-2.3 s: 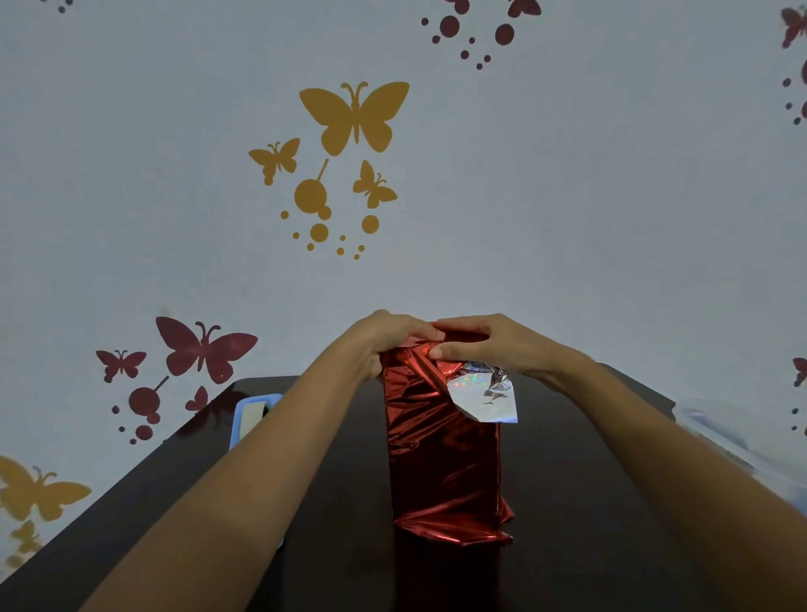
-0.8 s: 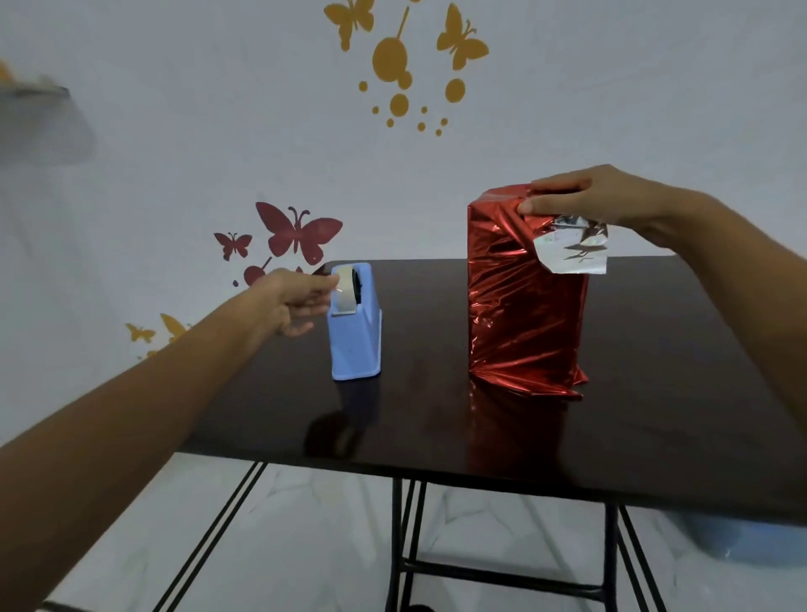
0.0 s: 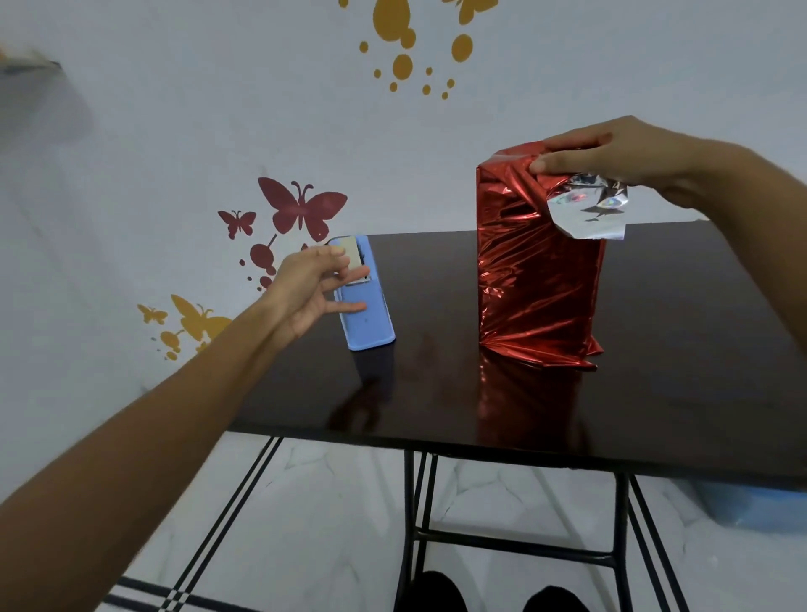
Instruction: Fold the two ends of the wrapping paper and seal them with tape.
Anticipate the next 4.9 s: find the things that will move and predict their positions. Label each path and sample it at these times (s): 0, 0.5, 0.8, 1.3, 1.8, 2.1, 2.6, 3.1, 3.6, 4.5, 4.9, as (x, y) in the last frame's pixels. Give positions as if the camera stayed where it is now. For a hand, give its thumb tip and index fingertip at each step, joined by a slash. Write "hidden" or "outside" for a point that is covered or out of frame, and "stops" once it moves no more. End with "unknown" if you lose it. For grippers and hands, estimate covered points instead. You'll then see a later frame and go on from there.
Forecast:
blue tape dispenser: (362, 294) (362, 289) (366, 294) (370, 238) stops
strip of clear tape: hidden hidden hidden hidden hidden (363, 293) (442, 200) (574, 122) hidden hidden hidden
left hand: (348, 257)/(348, 257) (365, 257)/(371, 278) (362, 266)/(367, 289) (362, 275)/(365, 278) (363, 296)/(368, 307) (366, 287)/(368, 303) (443, 198)/(448, 203) (590, 99)/(584, 117) (560, 109)/(568, 132) (559, 119)/(541, 138) (544, 137)/(542, 146)
right hand: (528, 166)/(528, 148) (528, 165)/(524, 149) (525, 164)/(518, 151) (528, 164)/(523, 154) (525, 163)/(519, 151) (527, 166)/(522, 149) (525, 183)/(531, 138) (524, 168)/(546, 103) (534, 168)/(555, 104) (529, 168)/(559, 97) (528, 169)/(556, 94)

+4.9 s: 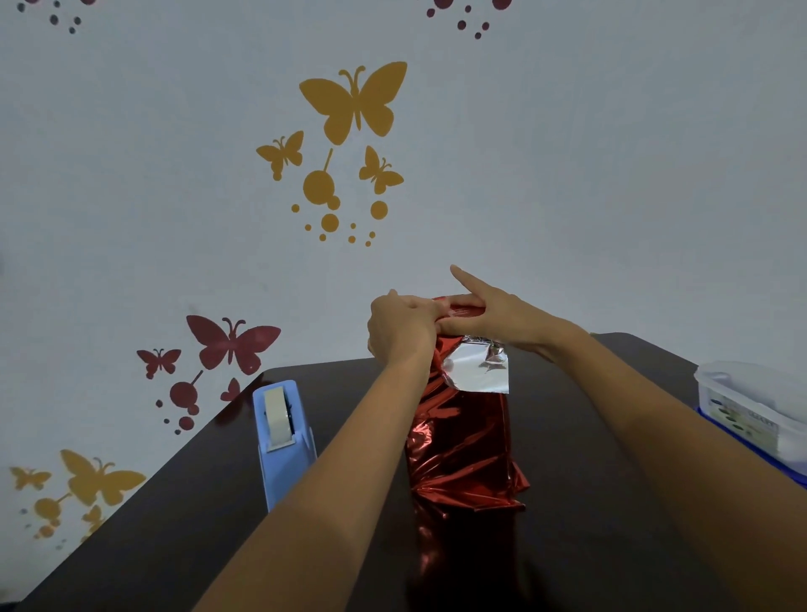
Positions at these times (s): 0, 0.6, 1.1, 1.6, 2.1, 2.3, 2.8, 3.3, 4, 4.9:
box wrapped in red foil paper: (462, 410) (452, 410) (450, 405) (453, 402) stops
left hand: (442, 297)/(439, 307) (441, 317)/(418, 316) (394, 277)/(396, 295) (439, 370)/(422, 325) (440, 373)/(411, 319) (442, 374)/(412, 317) (452, 291)/(421, 232) (456, 271)/(457, 257) (455, 282)/(465, 280) (456, 274)/(461, 272)
right hand: (430, 327)/(447, 264) (426, 328)/(443, 262) (503, 241)/(469, 249) (438, 344)/(433, 299) (453, 274)/(454, 246) (434, 270)/(438, 273) (470, 301)/(467, 299) (488, 288)/(511, 285) (464, 293)/(469, 295) (467, 285)/(454, 298)

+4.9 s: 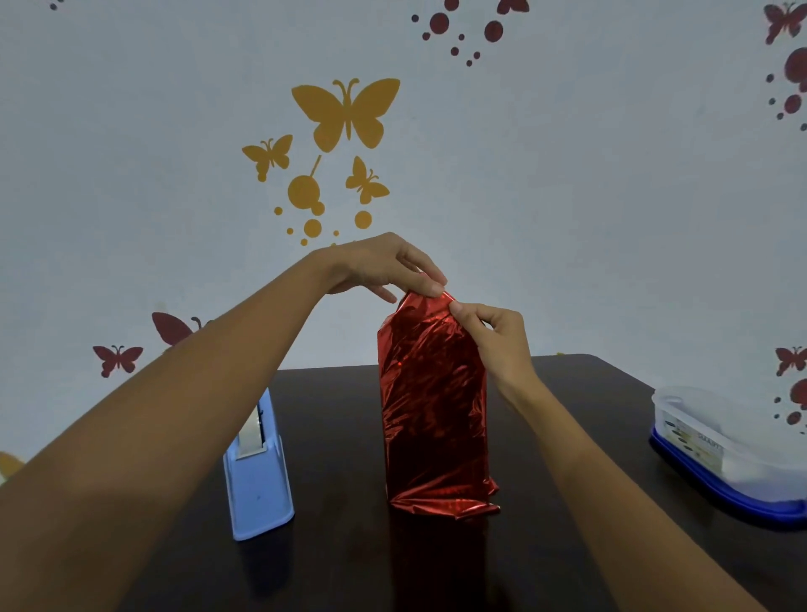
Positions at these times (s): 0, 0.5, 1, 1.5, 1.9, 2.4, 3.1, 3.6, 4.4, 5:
blue tape dispenser: (258, 467) (258, 467) (258, 467) (258, 467) (258, 467) (258, 467) (258, 467) (234, 464) (261, 466) (276, 442)
left hand: (441, 289)/(446, 287) (434, 284)/(429, 294) (432, 282)/(429, 299) (429, 302)/(427, 315) (431, 317)/(423, 293) (420, 333)/(407, 339) (277, 393)/(238, 397) (289, 467)/(234, 448) (262, 439)/(252, 446) (258, 415)/(264, 426)
right hand: (451, 300)/(438, 311) (445, 300)/(440, 322) (451, 285)/(449, 294) (429, 335)/(461, 290) (430, 338)/(470, 288) (413, 323)/(435, 334) (417, 321)/(436, 323) (412, 323)/(431, 326) stops

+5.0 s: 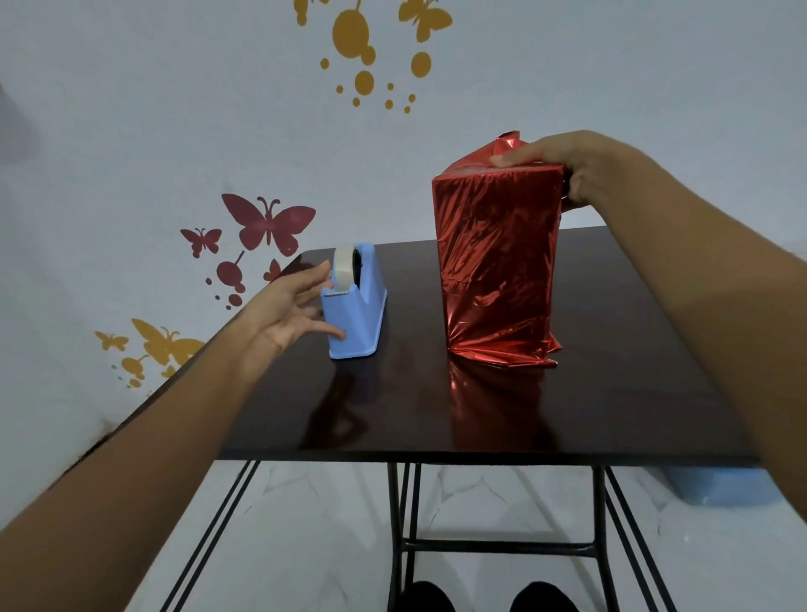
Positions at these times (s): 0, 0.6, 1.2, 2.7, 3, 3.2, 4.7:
left hand: (334, 269)/(340, 281) (345, 305)/(340, 305) (383, 278)/(381, 278) (514, 149)/(462, 155) (497, 175)/(440, 164) (489, 173)/(472, 180) (349, 277)/(341, 291)
right hand: (485, 170)/(507, 173) (487, 169)/(511, 170) (495, 170)/(514, 173) (493, 162)/(510, 172) (490, 165)/(509, 176) (491, 165)/(510, 173) (338, 317)/(352, 291)

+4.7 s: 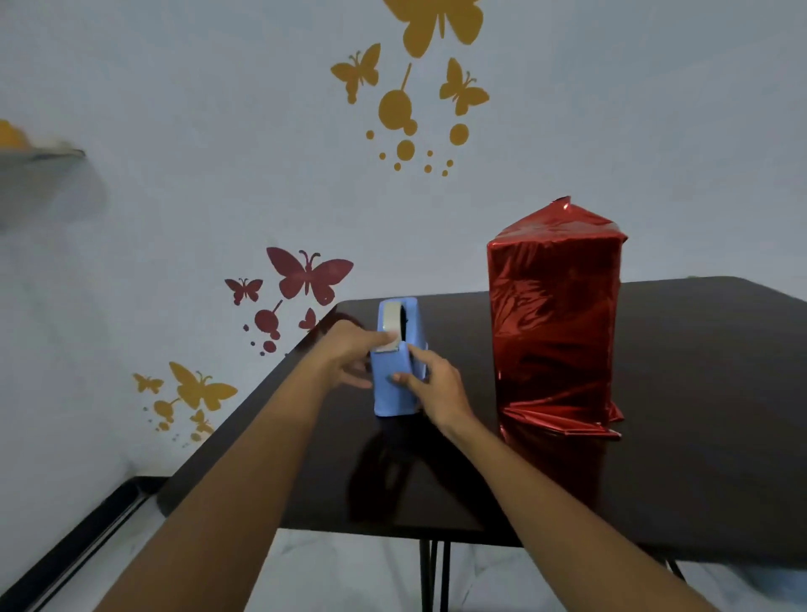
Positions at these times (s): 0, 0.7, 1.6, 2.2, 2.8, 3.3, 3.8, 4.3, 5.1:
box wrapped in red foil paper: (555, 326) (555, 326) (555, 326) (557, 328) (556, 328) (553, 328) (555, 329) (570, 330) (580, 330)
blue tape dispenser: (398, 357) (401, 361) (446, 353) stops
strip of clear tape: hidden (379, 347) (441, 233) (560, 199) (567, 221) (574, 221) hidden hidden hidden
left hand: (398, 337)/(388, 350) (380, 344)/(380, 350) (438, 237)/(442, 235) (563, 194)/(554, 207) (582, 218)/(553, 236) (577, 228)/(571, 235) (581, 236)/(533, 174) (560, 203)/(521, 204) (584, 260)/(554, 185)
right hand: (385, 376)/(397, 350) (377, 372)/(397, 347) (625, 162)/(651, 112) (600, 218)/(565, 238) (607, 216)/(563, 229) (598, 228)/(574, 240) (605, 228)/(574, 233) (604, 224)/(587, 236) (583, 280)/(598, 217)

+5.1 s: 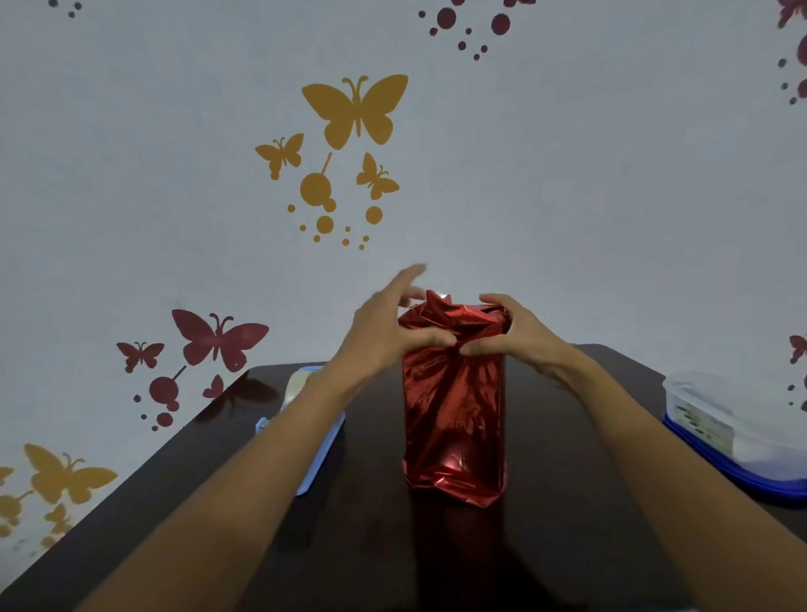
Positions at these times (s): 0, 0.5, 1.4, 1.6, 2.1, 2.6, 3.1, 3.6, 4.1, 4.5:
left hand: (454, 340)/(432, 275) (456, 269)/(463, 254) (453, 269)/(453, 265) (450, 264)/(451, 262) (448, 301)/(446, 304) (448, 307)/(433, 295) (429, 299)/(422, 293) (293, 410)/(264, 430) (296, 398)/(292, 405) (289, 428)/(288, 431)
right hand: (460, 355)/(474, 300) (460, 358)/(462, 303) (453, 339)/(473, 303) (447, 341)/(468, 302) (445, 335)/(464, 299) (435, 298)/(454, 312) (427, 314)/(447, 320) stops

